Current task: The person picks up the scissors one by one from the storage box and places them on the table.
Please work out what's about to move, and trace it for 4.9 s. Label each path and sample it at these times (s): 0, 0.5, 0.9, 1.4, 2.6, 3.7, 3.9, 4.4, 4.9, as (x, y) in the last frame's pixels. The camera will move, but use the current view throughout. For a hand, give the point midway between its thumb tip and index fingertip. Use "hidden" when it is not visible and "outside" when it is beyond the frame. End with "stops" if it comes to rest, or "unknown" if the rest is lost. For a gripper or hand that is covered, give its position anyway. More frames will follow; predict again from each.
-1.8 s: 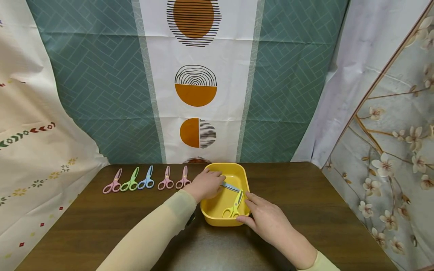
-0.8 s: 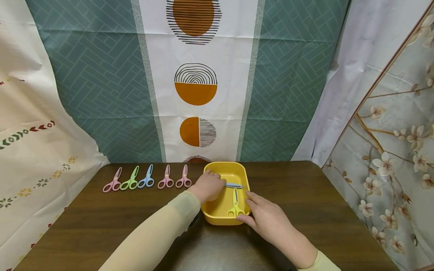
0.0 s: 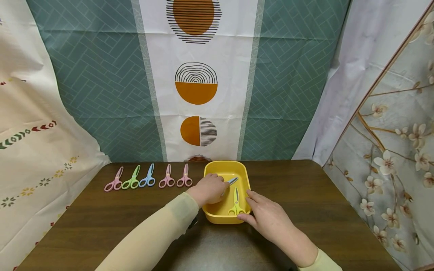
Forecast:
blue scissors: (228, 184) (227, 185) (226, 185) (226, 185) (224, 181) (205, 182) (202, 184) (194, 188) (186, 193)
left hand: (223, 192) (221, 195) (222, 195) (224, 195) (226, 191) (205, 193) (201, 196) (194, 200) (187, 205)

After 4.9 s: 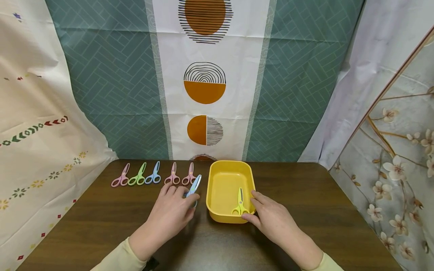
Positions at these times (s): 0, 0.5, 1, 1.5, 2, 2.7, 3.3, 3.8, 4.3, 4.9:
blue scissors: (193, 191) (191, 200) (190, 204) stops
left hand: (193, 203) (192, 212) (190, 216) (189, 220) (190, 221) (191, 220) (196, 228) stops

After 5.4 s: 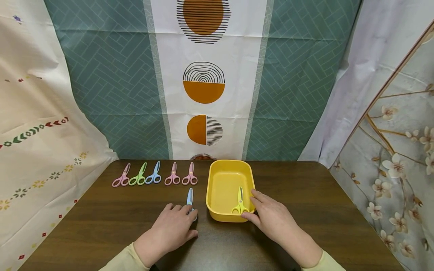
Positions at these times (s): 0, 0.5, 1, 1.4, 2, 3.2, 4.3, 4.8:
left hand: (194, 224) (202, 209) (216, 199) (223, 196) (232, 200) (244, 209) (236, 208) (234, 205)

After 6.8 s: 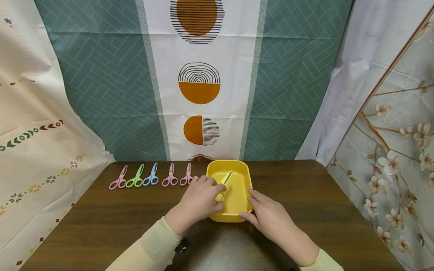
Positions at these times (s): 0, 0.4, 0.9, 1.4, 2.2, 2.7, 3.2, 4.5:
yellow scissors: (222, 186) (215, 188) (205, 189) (187, 192) (170, 199) (168, 202) (167, 204) hidden
left hand: (220, 197) (214, 199) (202, 201) (186, 205) (169, 211) (167, 214) (167, 217) unknown

